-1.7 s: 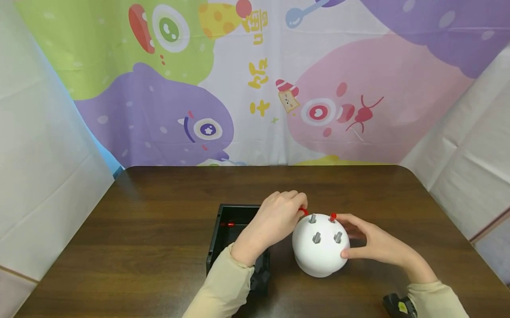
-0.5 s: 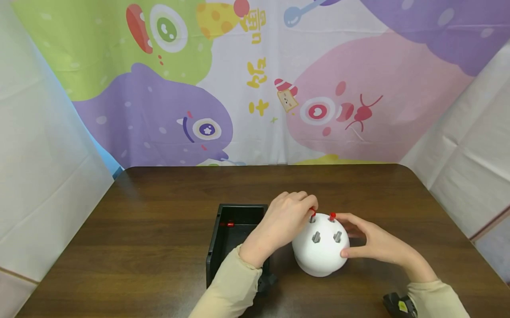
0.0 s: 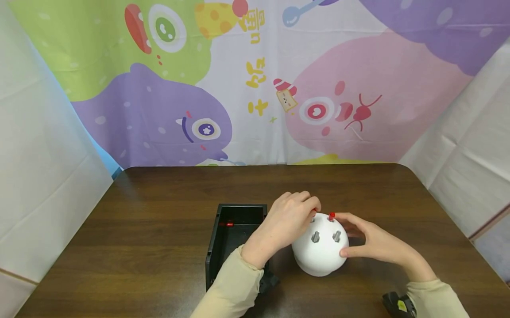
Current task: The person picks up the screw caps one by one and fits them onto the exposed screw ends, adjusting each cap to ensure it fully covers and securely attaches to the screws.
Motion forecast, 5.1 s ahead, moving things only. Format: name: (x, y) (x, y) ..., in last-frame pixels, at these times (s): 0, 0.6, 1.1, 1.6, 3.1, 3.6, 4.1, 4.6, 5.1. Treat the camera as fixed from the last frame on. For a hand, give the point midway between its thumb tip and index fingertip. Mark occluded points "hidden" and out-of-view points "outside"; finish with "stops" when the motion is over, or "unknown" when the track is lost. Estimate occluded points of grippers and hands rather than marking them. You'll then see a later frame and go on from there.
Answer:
left hand: (311, 210) (311, 212) (311, 214) (311, 215) (283, 214) (266, 208) (254, 212) (257, 222) (258, 227)

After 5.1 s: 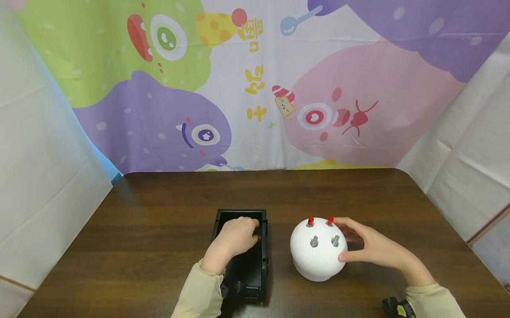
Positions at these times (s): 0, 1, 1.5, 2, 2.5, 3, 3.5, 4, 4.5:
left hand: (257, 231) (253, 247) (250, 248) (255, 240) (253, 244) (254, 245) (254, 243) (250, 242) (251, 238)

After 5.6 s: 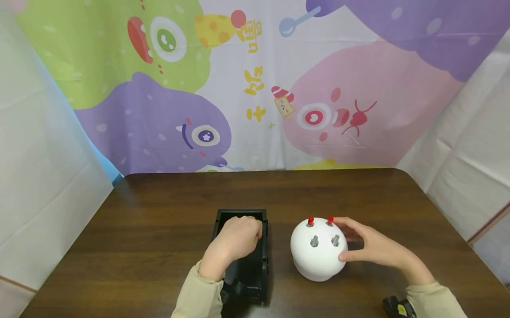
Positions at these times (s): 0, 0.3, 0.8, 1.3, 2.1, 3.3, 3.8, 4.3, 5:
red screw cap: hidden (267, 231) (285, 233) (300, 234) (312, 234) (329, 231) (335, 233) (338, 234) (340, 234)
left hand: (249, 230) (265, 228) (284, 230) (300, 233) (312, 235) (327, 231) (332, 231) stops

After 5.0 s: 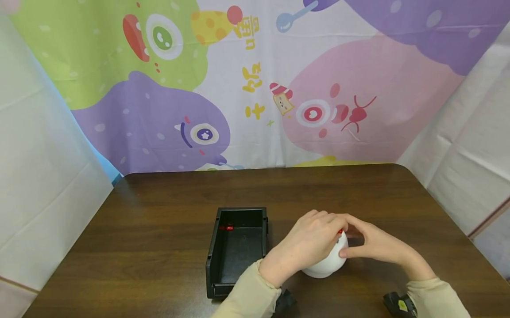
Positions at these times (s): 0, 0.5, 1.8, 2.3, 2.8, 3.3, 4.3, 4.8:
left hand: (335, 227) (335, 228) (333, 231) (333, 231) (331, 228) (322, 229) (277, 222) (253, 221)

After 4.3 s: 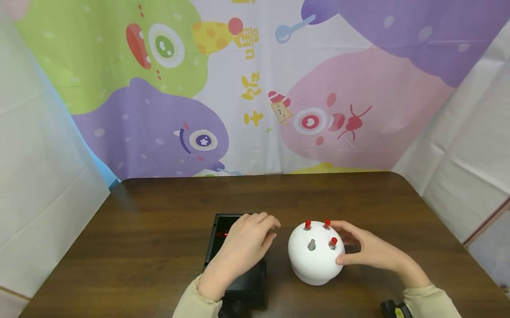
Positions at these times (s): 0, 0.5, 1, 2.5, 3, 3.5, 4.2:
left hand: (275, 228) (251, 226) (245, 238) (244, 239) (243, 241) (242, 242) (247, 248)

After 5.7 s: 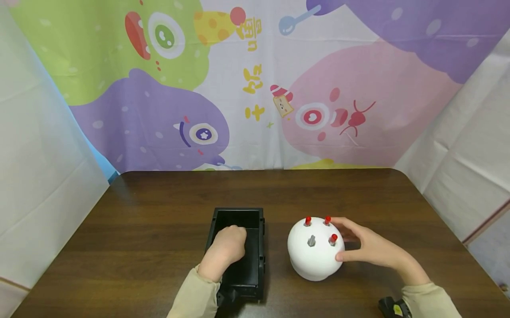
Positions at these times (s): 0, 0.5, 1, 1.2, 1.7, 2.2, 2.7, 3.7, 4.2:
red screw cap: hidden hidden hidden hidden (273, 221) (294, 226) (308, 232) (312, 232) (314, 233)
left hand: (240, 241) (242, 231) (245, 226) (253, 225) (271, 221) (290, 223) (302, 227) (309, 226) (309, 230)

